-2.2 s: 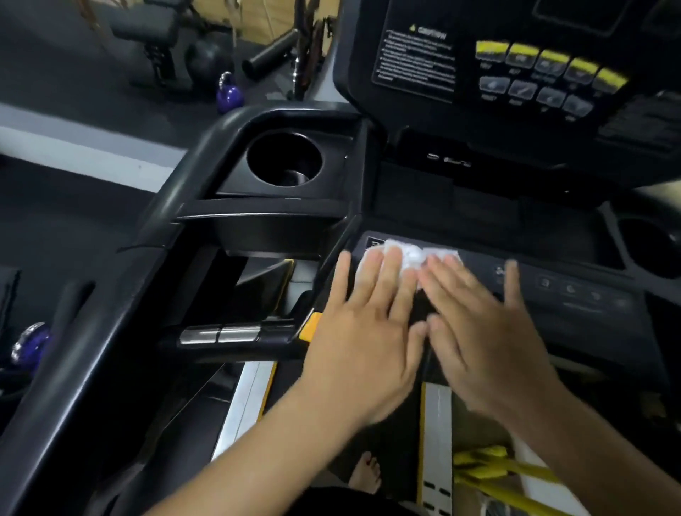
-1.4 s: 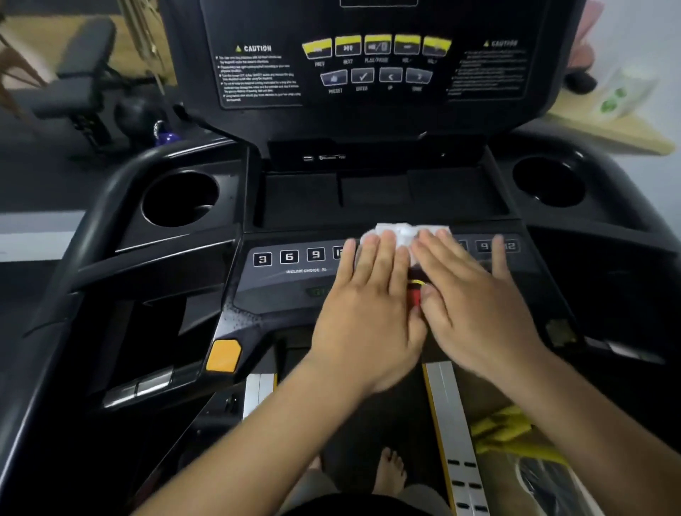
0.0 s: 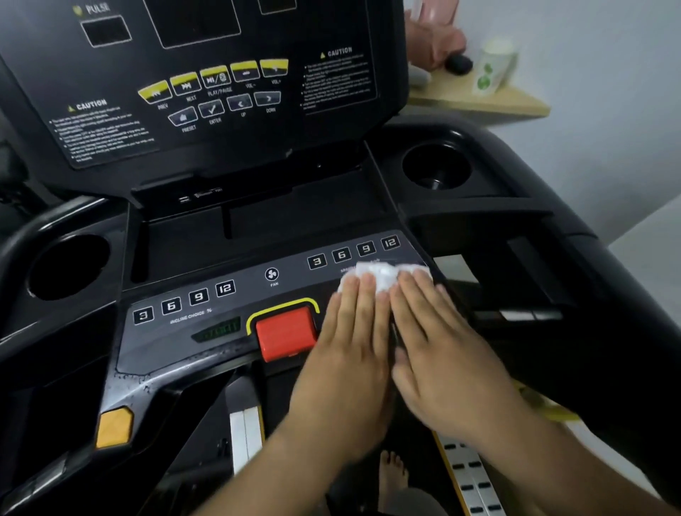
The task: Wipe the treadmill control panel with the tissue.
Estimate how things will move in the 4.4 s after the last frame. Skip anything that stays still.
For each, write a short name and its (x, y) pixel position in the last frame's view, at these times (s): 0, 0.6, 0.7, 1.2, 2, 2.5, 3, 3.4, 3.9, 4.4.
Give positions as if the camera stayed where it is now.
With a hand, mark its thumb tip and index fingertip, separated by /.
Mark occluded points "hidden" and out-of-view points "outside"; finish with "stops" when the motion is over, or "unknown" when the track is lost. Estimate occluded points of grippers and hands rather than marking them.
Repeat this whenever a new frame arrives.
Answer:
white tissue: (383, 279) (395, 248) (397, 279) (346, 321) (334, 303) (412, 230) (383, 241) (309, 260) (213, 332) (129, 350)
left hand: (393, 366)/(378, 289) (412, 327)/(396, 247) (399, 364)/(390, 285) (327, 396)/(332, 332) (323, 375)/(323, 313) (418, 316)/(419, 228) (394, 339)/(384, 254) (339, 363)/(320, 279) (234, 430)/(214, 360) (196, 437)/(131, 382)
right hand: (399, 349)/(400, 290) (407, 308)/(410, 258) (411, 355)/(414, 299) (373, 424)/(365, 346) (354, 382)/(350, 324) (417, 284)/(407, 252) (399, 297)/(397, 246) (321, 314)/(312, 262) (238, 378)/(234, 320) (157, 378)/(154, 329)

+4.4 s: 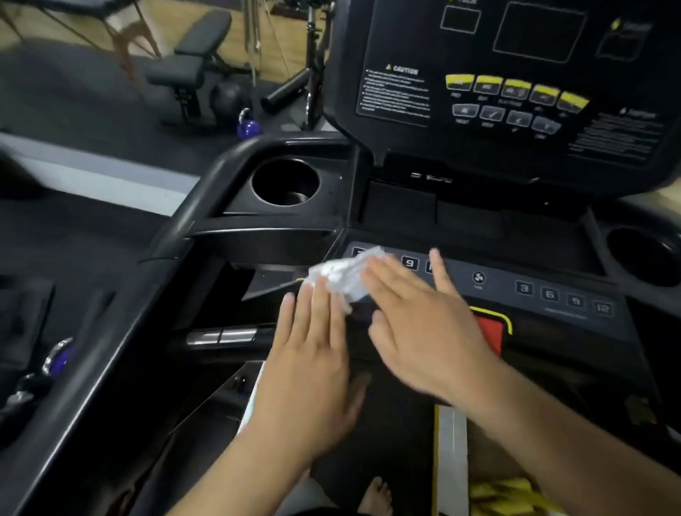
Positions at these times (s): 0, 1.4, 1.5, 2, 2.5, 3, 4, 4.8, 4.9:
white tissue: (345, 276) (370, 249) (368, 262) (363, 265) (371, 239) (388, 243) (453, 247) (498, 266) (512, 259)
left hand: (358, 375)/(324, 300) (363, 339)/(364, 273) (362, 354)/(363, 290) (363, 307)/(351, 280) (362, 284)/(363, 236) (386, 291)/(384, 246) (443, 299)/(452, 244) (491, 316)/(505, 260) (505, 303)/(520, 249)
right hand: (376, 312)/(366, 269) (380, 298)/(378, 269) (379, 318)/(374, 278) (371, 306)/(372, 264) (369, 279)/(372, 234) (392, 289)/(393, 249) (463, 293)/(454, 249) (512, 310)/(500, 270) (522, 300)/(510, 262)

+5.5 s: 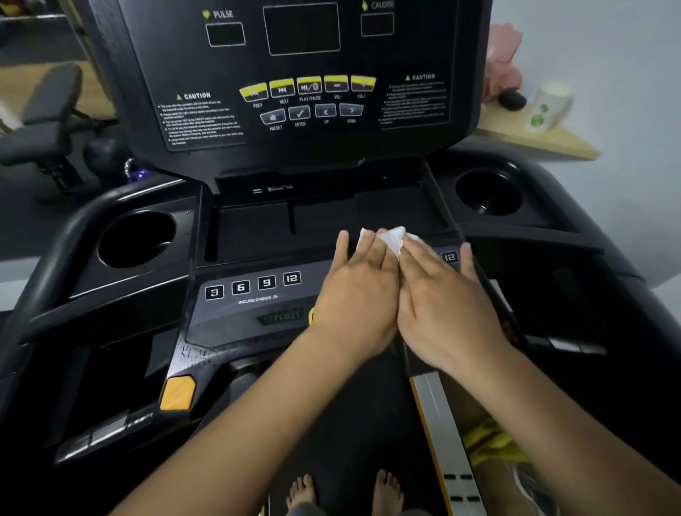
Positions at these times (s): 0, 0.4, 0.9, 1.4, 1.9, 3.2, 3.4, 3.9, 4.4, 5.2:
white tissue: (393, 240) (416, 247) (443, 243) (417, 271) (363, 271) (211, 298) (193, 310) (232, 293) (287, 286) (378, 277)
left hand: (401, 287)/(400, 230) (420, 296)/(421, 241) (446, 287)/(450, 237) (414, 319)/(411, 270) (363, 326)/(362, 276) (218, 353)/(222, 301) (205, 364)/(217, 304) (247, 351)/(236, 298) (302, 336)/(291, 284) (385, 329)/(376, 276)
right hand: (405, 279)/(397, 239) (428, 289)/(419, 250) (456, 280)/(448, 250) (419, 307)/(420, 274) (364, 310)/(374, 274) (202, 340)/(214, 292) (196, 357)/(214, 312) (235, 346)/(245, 302) (298, 338)/(301, 297) (395, 332)/(392, 290)

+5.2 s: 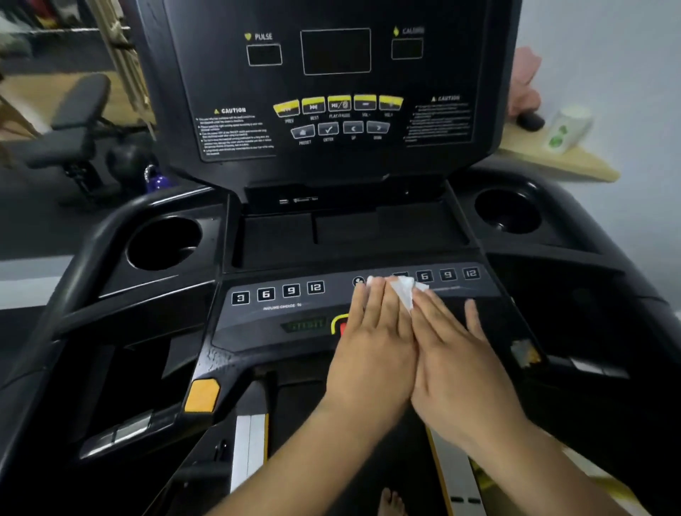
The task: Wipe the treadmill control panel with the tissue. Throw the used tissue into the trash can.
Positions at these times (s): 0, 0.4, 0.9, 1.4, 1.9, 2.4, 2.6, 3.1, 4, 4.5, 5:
white tissue: (401, 289) (450, 284) (499, 298) (520, 324) (434, 321) (382, 295) (354, 313) (244, 298) (327, 307) (207, 389) outside
left hand: (406, 341)/(399, 289) (460, 331)/(461, 271) (507, 348)/(511, 287) (517, 374)/(527, 315) (434, 386)/(418, 330) (388, 360)/(375, 299) (357, 385)/(348, 320) (258, 367)/(246, 291) (329, 368)/(327, 304) (203, 433)/(224, 391) unknown
right hand: (418, 344)/(413, 303) (459, 335)/(452, 293) (511, 357)/(500, 309) (500, 393)/(518, 329) (444, 399)/(448, 328) (389, 360)/(392, 289) (369, 388)/(367, 315) (250, 362)/(241, 274) (334, 358)/(343, 312) (207, 449)/(216, 393) outside

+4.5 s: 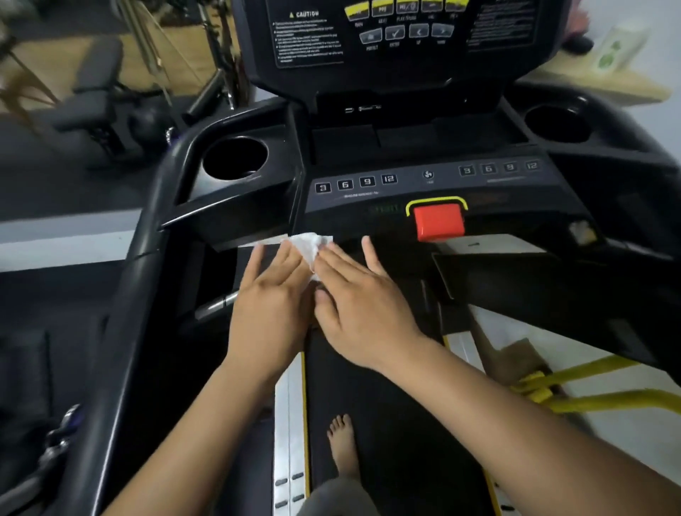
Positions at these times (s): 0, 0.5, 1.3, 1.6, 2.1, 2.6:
white tissue: (309, 250) outside hidden hidden hidden outside
left hand: (307, 285)/(318, 258) outside unknown
right hand: (317, 289)/(314, 256) outside unknown

